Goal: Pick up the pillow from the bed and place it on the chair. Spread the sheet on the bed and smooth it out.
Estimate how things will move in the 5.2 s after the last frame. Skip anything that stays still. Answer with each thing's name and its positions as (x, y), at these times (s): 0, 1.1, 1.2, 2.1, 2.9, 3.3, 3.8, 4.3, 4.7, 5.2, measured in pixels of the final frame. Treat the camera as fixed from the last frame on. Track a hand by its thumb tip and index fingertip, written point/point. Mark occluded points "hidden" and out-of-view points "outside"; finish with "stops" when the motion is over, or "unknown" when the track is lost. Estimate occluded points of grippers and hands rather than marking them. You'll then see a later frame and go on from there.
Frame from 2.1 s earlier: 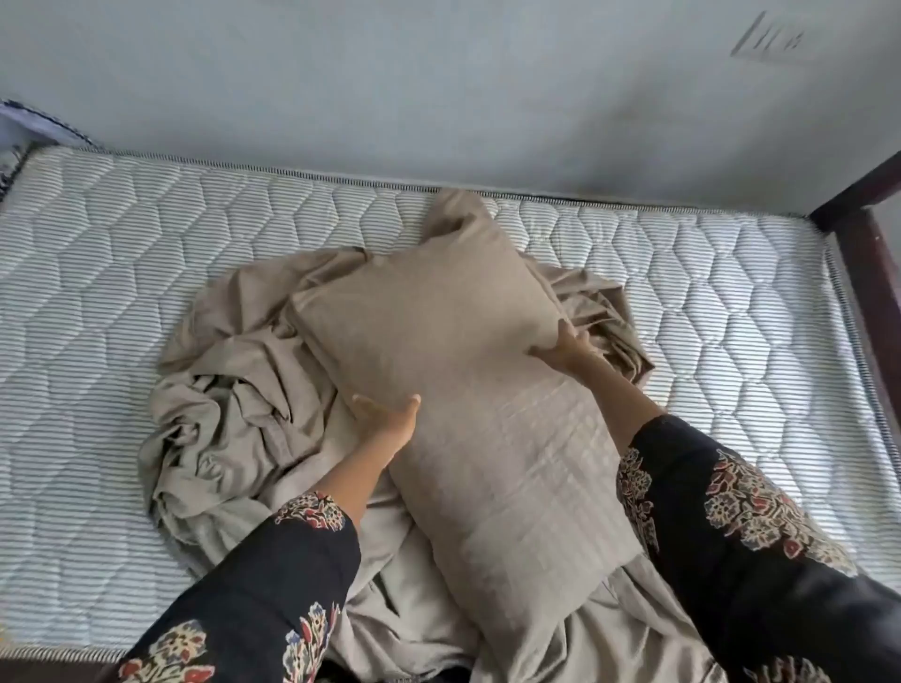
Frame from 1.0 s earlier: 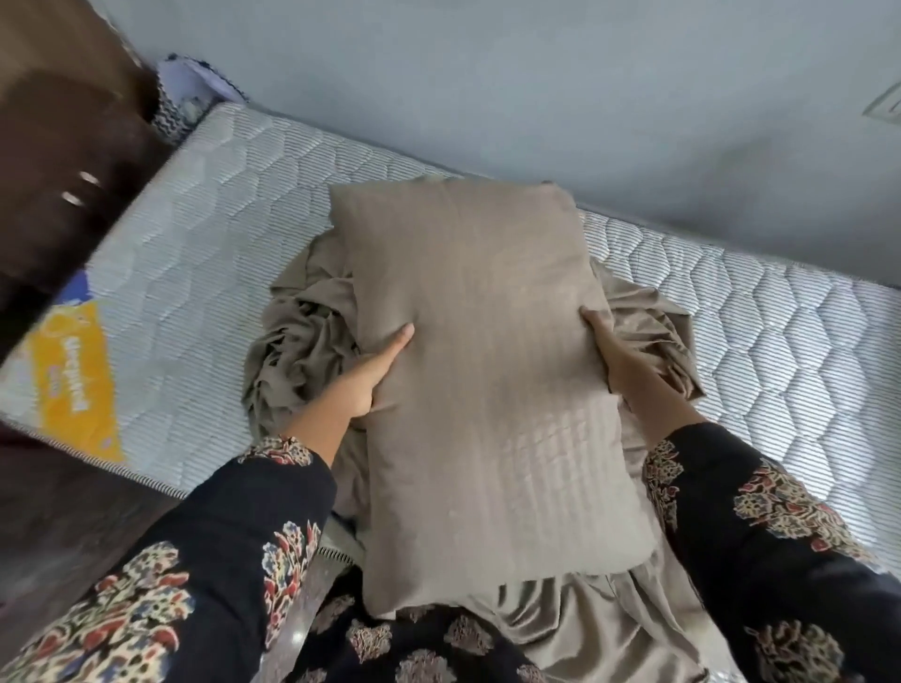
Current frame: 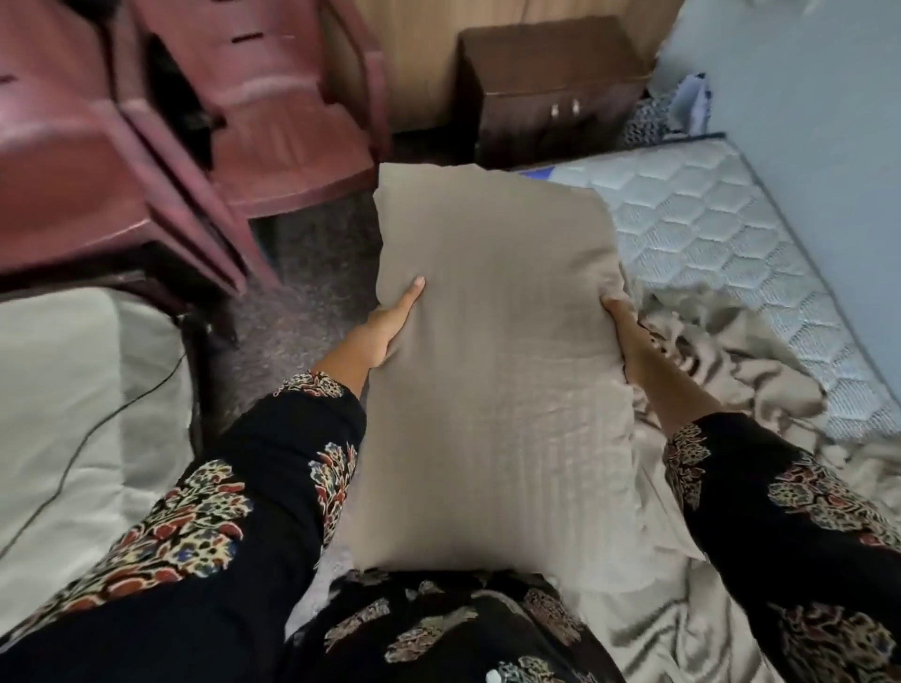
beige pillow: (500, 373) (341, 223) (331, 207) (285, 65) (269, 41) (280, 54) (280, 54) hidden hidden hidden
left hand: (427, 270)/(414, 297) (219, 96)/(217, 124) (210, 84)/(204, 106) outside outside (309, 21)/(316, 32) (471, 134)/(467, 145) (631, 379)/(618, 380) (741, 559)/(722, 565) (876, 672)/(860, 678)
right hand: (598, 290)/(598, 307) (356, 61)/(380, 95) (343, 43)/(367, 78) outside outside (364, 43)/(356, 45) (485, 162)/(481, 153) (633, 410)/(618, 407) (722, 607)/(713, 594) outside

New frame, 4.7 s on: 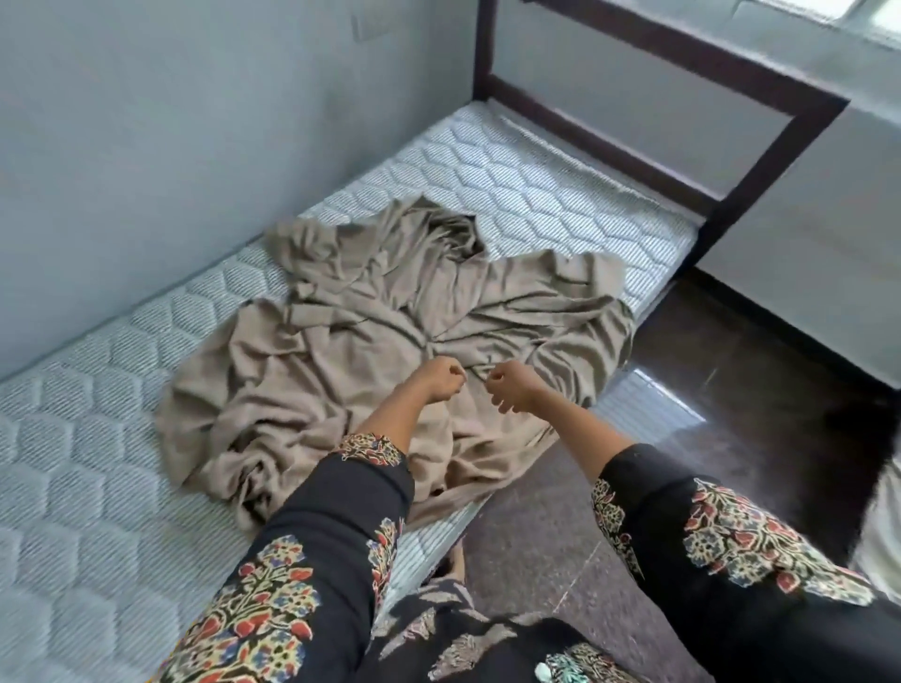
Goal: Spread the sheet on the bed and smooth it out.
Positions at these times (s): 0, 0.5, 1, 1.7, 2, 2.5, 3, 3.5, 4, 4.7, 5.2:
beige bed sheet: (401, 345) (401, 345) (438, 356) (460, 309) (469, 308) (473, 300) (482, 285) (463, 302) (461, 289) (463, 287) (455, 281)
left hand: (455, 379)/(463, 386) (469, 278)/(475, 283) (480, 279)/(481, 289) (508, 192)/(493, 209) (457, 141)/(455, 164) (436, 121)/(431, 136) (550, 137)/(543, 141) (446, 222)/(424, 224) (514, 121)/(506, 130) (378, 161)/(380, 157) (402, 111)/(392, 123)
right hand: (497, 385)/(493, 395) (526, 294)/(525, 303) (505, 307)/(502, 304) (521, 196)/(531, 198) (580, 219)/(585, 216) (635, 196)/(622, 197) (546, 154)/(549, 157) (662, 156)/(666, 156) (515, 158)/(512, 155) (630, 135)/(629, 134) (609, 151)/(617, 175)

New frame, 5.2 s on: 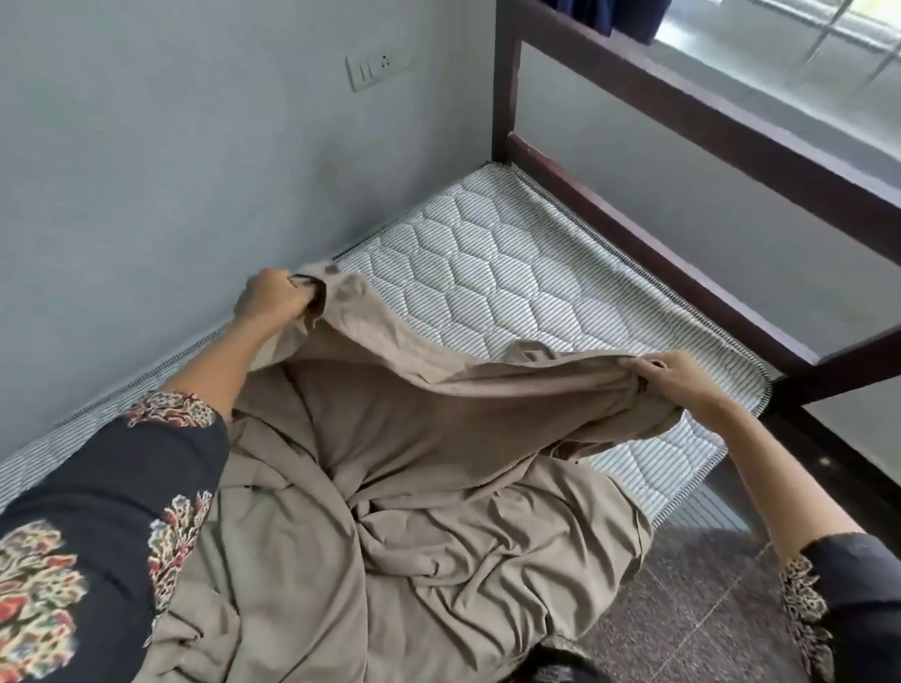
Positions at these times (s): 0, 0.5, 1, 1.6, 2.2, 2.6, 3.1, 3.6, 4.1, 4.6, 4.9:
beige bed sheet: (387, 486) (485, 388) (523, 335) (532, 320) (504, 331) (553, 340) (559, 356) (559, 320) (570, 321) (588, 328) (571, 348)
left hand: (306, 284)/(299, 292) (458, 220)/(444, 220) (482, 169)/(486, 177) (520, 181)/(526, 143) (584, 316)/(565, 316) (544, 242)/(539, 239) (589, 320)/(586, 316) (642, 310)/(641, 292) (673, 321)/(663, 303) (682, 371)/(682, 359) (648, 444)/(647, 426)
right hand: (618, 357)/(630, 387) (655, 288)/(653, 309) (662, 271)/(663, 274) (676, 336)/(703, 289) (677, 352)/(691, 370) (783, 404)/(788, 395) (681, 346)/(685, 347) (700, 346)/(707, 336) (698, 324)/(715, 331) (763, 393)/(758, 394) (771, 375)/(791, 393)

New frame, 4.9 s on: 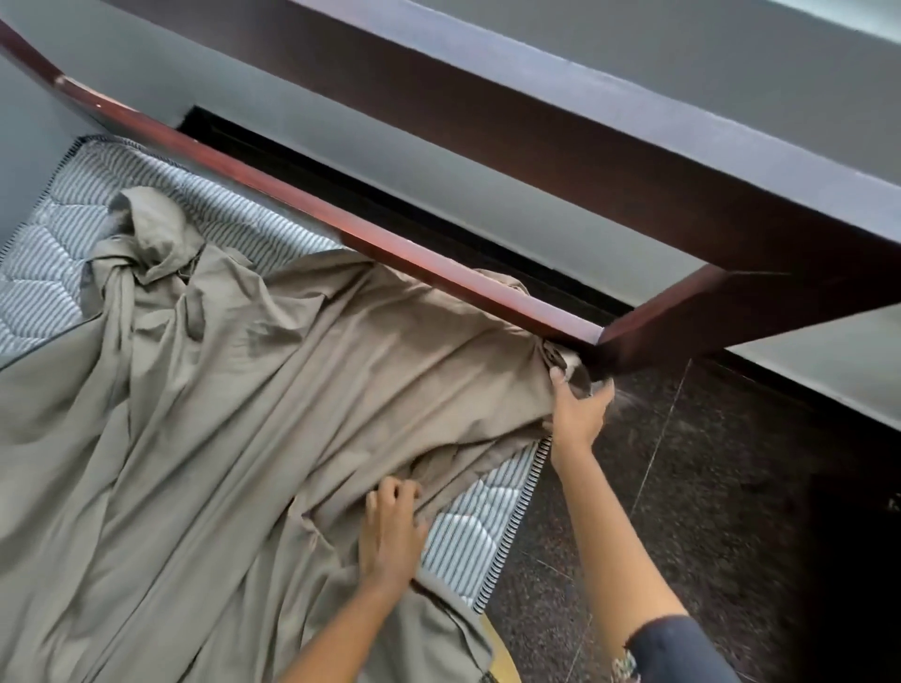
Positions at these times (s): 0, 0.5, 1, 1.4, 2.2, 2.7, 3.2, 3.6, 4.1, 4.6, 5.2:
beige bed sheet: (253, 458) (243, 543) (232, 588) (228, 587) (290, 516) (308, 516) (326, 520) (333, 518) (339, 516) (387, 470) (421, 438)
left hand: (429, 531)/(420, 507) (494, 575)/(484, 568) outside/(423, 636) (466, 593)/(440, 583) (478, 529)/(467, 528) (518, 544)/(492, 553) (544, 598)/(535, 615) (482, 551)/(478, 555) (515, 612)/(491, 598) (540, 400)/(520, 359) (562, 386)/(548, 346)
right hand: (554, 369)/(592, 373) (606, 433)/(625, 420) (531, 492)/(533, 487) (538, 481)/(536, 485) (576, 373)/(571, 376) (594, 430)/(587, 435) (601, 468)/(590, 470) (570, 385)/(565, 391) (617, 478)/(605, 475) (533, 480)/(562, 444) (555, 519)/(554, 503)

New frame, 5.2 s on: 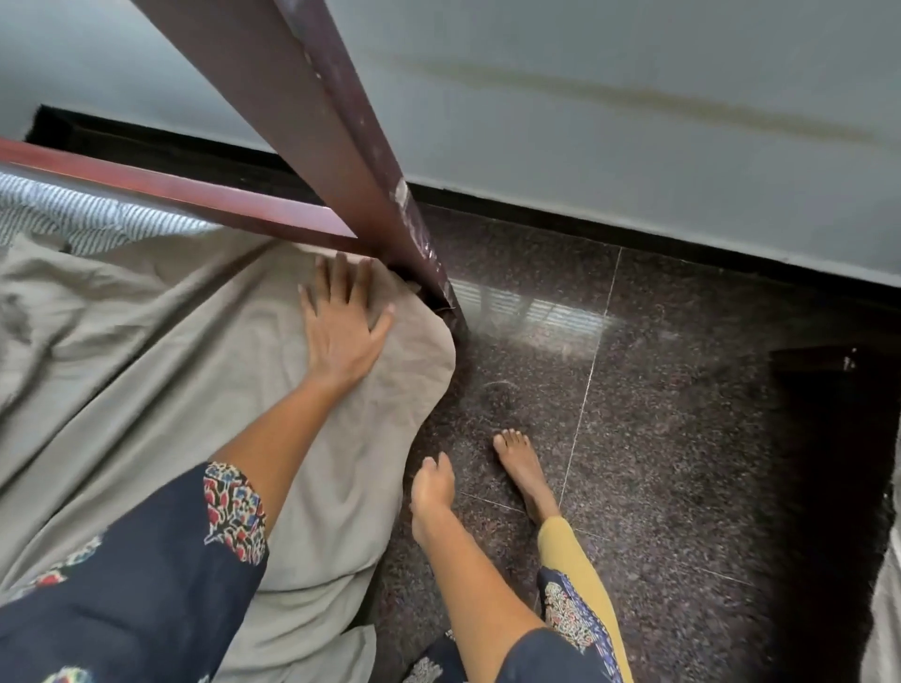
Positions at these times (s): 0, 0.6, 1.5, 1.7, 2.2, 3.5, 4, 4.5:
beige bed sheet: (211, 394) (230, 396) (171, 410) (95, 454) (27, 541) (49, 430) (23, 397) outside
left hand: (385, 304)/(362, 261) (389, 307)/(360, 264) (354, 322)/(341, 286) (277, 369)/(263, 342) (195, 448)/(168, 432) (30, 366)/outside outside outside
right hand: (420, 454)/(432, 438) (400, 379)/(393, 385) (390, 311)/(396, 307) (294, 340)/(285, 307) (192, 355)/(184, 326) (67, 303)/(51, 269) (41, 228)/(53, 193) outside

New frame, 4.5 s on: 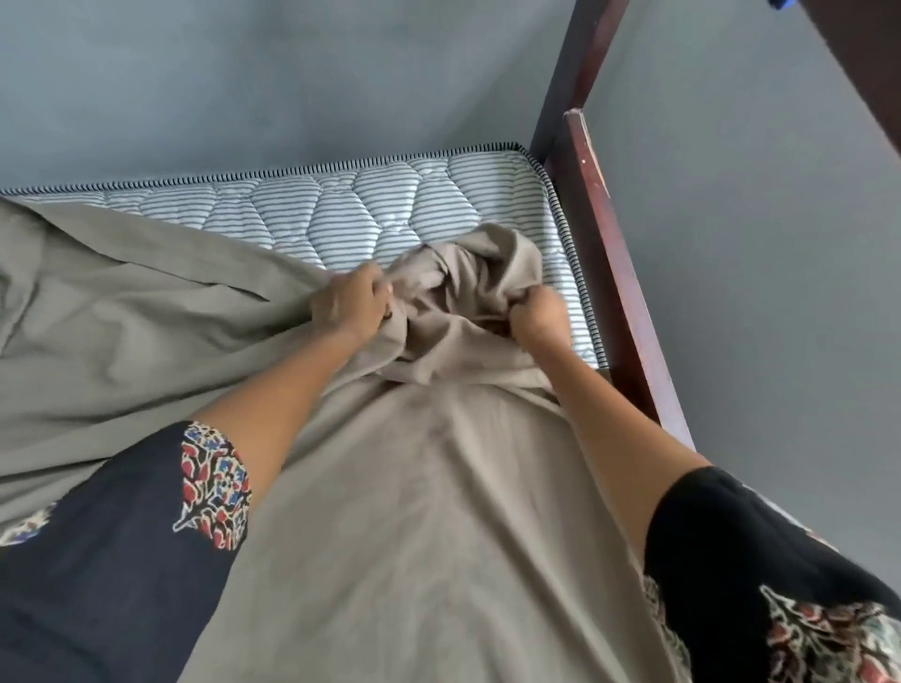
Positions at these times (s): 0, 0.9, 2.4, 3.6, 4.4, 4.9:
beige bed sheet: (359, 444) (355, 389) (356, 328) (342, 333) (313, 299) (338, 340)
left hand: (380, 279)/(376, 285) (361, 272)/(364, 238) (379, 280)/(352, 225) (378, 280)/(353, 229) (228, 84)/(192, 43) (393, 307)/(384, 274)
right hand: (518, 303)/(519, 295) (497, 290)/(529, 274) (506, 119)/(512, 88) (406, 220)/(421, 167) (397, 270)/(417, 232) (391, 267)/(408, 225)

